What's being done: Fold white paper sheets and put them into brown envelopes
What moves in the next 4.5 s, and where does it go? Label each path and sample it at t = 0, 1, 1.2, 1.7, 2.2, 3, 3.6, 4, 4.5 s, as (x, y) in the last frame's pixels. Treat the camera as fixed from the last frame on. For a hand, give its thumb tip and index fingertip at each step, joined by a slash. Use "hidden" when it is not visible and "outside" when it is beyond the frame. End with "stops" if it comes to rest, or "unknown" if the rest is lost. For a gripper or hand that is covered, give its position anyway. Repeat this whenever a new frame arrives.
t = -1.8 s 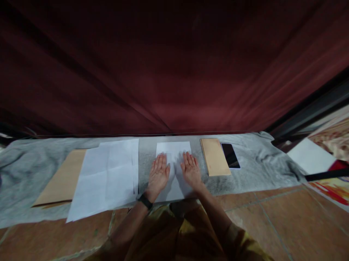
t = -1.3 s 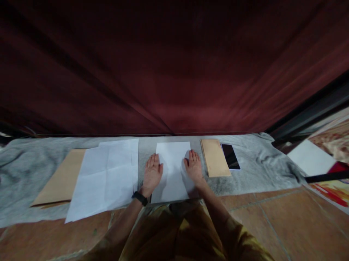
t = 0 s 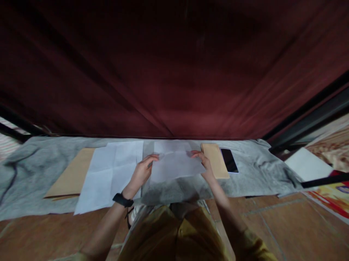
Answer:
left hand: (154, 165)/(159, 162) (156, 177)/(157, 177) (157, 170)/(155, 175) (157, 169)/(155, 173) (158, 168)/(154, 175) (160, 177)/(160, 178) (159, 167)/(157, 171) (160, 164)/(156, 167) (160, 163)/(155, 167)
right hand: (194, 162)/(193, 159) (192, 178)/(189, 174) (190, 171)/(188, 170) (191, 169)/(189, 170) (191, 168)/(190, 171) (189, 176)/(188, 179) (191, 169)/(190, 173) (189, 166)/(190, 170) (190, 166)/(192, 168)

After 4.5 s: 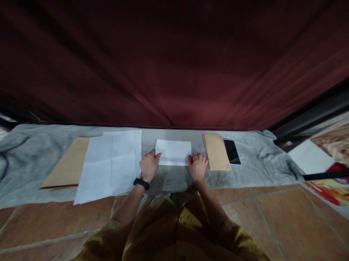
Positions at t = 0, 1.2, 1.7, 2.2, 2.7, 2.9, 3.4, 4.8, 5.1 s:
left hand: (160, 154)/(154, 158) (173, 158)/(172, 150) (165, 159)/(159, 149) (163, 159)/(157, 150) (167, 156)/(164, 147) (174, 153)/(171, 145) (168, 153)/(164, 144) (165, 159)/(163, 149) (165, 159)/(163, 150)
right hand: (190, 157)/(193, 159) (176, 160)/(176, 151) (181, 160)/(185, 150) (183, 157)/(186, 147) (173, 152)/(173, 145) (175, 153)/(174, 144) (180, 151)/(182, 143) (187, 144)/(186, 140) (190, 147)/(188, 145)

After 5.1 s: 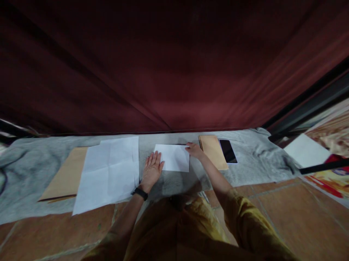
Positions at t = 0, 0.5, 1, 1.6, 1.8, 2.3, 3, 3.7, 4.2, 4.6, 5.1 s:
white paper sheet: (172, 157) (177, 159) (178, 163) (175, 166) (175, 166) (175, 163) stops
left hand: (162, 163)/(160, 154) (166, 180)/(174, 169) (167, 182)/(173, 177) (165, 183)/(167, 179) (164, 180)/(166, 176) (163, 169)/(164, 169) (163, 164)/(162, 164) (163, 164)/(160, 163) (169, 168)/(169, 162) (177, 176)/(175, 164) (173, 175)/(173, 164)
right hand: (186, 149)/(184, 148) (192, 167)/(194, 167) (192, 177)/(192, 170) (190, 177)/(187, 177) (189, 176)/(186, 175) (189, 168)/(188, 169) (188, 165)/(190, 166) (188, 165)/(190, 166) (188, 165)/(190, 163) (188, 166)/(188, 163) (175, 168)/(173, 160)

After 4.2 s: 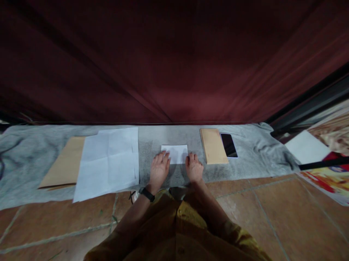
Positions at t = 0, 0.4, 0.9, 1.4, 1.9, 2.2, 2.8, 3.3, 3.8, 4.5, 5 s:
left hand: (169, 160)/(169, 154) (177, 168)/(175, 156) (172, 167)/(173, 156) (171, 159)/(166, 148) (173, 159)/(167, 148) (167, 159)/(167, 149) (165, 159)/(162, 149) (171, 172)/(167, 159) (174, 160)/(172, 150) (171, 160)/(166, 149) (170, 161)/(166, 150)
right hand: (188, 158)/(190, 156) (188, 159)/(188, 155) (175, 160)/(172, 153) (177, 159)/(180, 149) (184, 158)/(187, 148) (171, 158)/(173, 149) (177, 159)/(180, 149) (179, 159)/(181, 149) (180, 159)/(183, 150) (183, 161)/(186, 151) (175, 167)/(175, 157)

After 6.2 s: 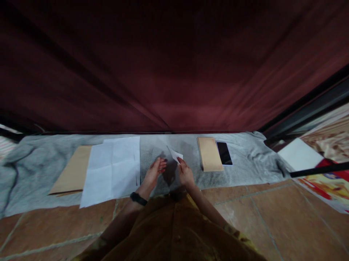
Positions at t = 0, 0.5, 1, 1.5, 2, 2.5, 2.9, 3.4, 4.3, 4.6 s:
white paper sheet: (176, 155) (175, 161) (172, 166) stops
left hand: (162, 159)/(165, 161) (168, 167)/(166, 162) (163, 165)/(164, 160) (167, 164)/(169, 158) (176, 177)/(178, 166) (170, 171)/(169, 160) (169, 169)/(165, 159) (168, 170)/(165, 159) (172, 174)/(172, 163) (172, 174)/(172, 163)
right hand: (179, 165)/(176, 159) (178, 164)/(175, 165) (183, 164)/(184, 167) (184, 169)/(182, 172) (180, 167)/(177, 163) (174, 169)/(175, 160) (178, 169)/(182, 159) (172, 168)/(171, 159) (174, 168)/(175, 159) (178, 168)/(182, 158)

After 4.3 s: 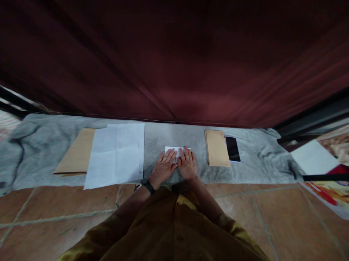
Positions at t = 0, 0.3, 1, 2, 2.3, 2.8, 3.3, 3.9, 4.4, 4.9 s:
left hand: (176, 165)/(177, 154) (176, 165)/(177, 154) (175, 164)/(176, 153) (174, 167)/(173, 155) (178, 162)/(179, 152) (174, 160)/(171, 149) stops
right hand: (179, 159)/(180, 150) (182, 159)/(187, 150) (180, 162)/(180, 153) (182, 163)/(186, 152) (183, 163)/(186, 153) (183, 163)/(186, 153) (178, 159)/(178, 151) (181, 159)/(184, 149) (185, 161)/(189, 151) (187, 166)/(190, 155)

